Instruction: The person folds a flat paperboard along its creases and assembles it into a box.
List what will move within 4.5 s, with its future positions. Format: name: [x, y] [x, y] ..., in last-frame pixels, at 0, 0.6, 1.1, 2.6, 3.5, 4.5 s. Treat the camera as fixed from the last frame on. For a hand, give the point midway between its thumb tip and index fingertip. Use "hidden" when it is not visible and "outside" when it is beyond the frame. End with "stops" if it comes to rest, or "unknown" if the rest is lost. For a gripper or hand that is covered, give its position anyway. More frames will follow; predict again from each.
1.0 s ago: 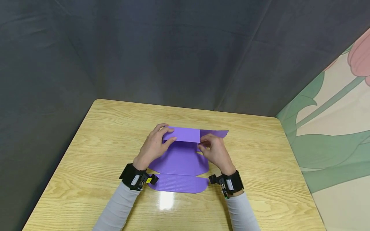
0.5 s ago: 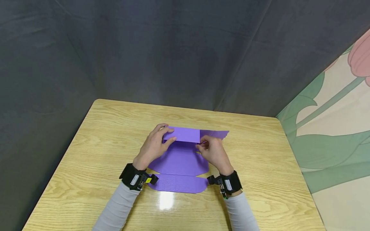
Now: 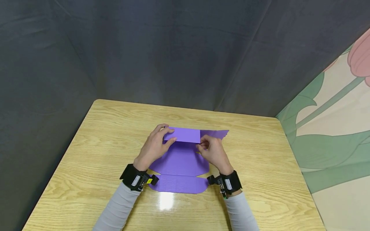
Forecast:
right hand: [202, 146] [205, 147] [208, 147] [204, 143] [207, 138] [216, 140]

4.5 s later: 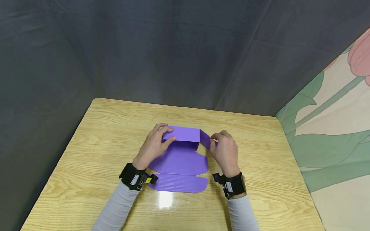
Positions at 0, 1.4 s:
right hand: [216, 139] [205, 143]

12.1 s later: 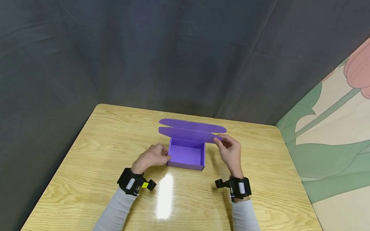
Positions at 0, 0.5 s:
left hand: [173, 156] [168, 129]

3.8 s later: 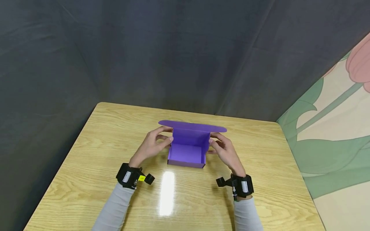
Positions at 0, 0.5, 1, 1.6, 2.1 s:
right hand: [212, 137] [211, 139] [210, 140] [210, 143] [210, 146]

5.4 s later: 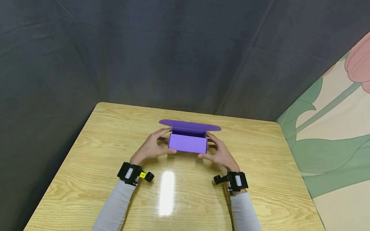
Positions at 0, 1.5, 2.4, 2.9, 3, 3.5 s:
left hand: [178, 139] [177, 139] [166, 124] [166, 126] stops
right hand: [206, 143] [204, 145] [222, 131] [221, 133] stops

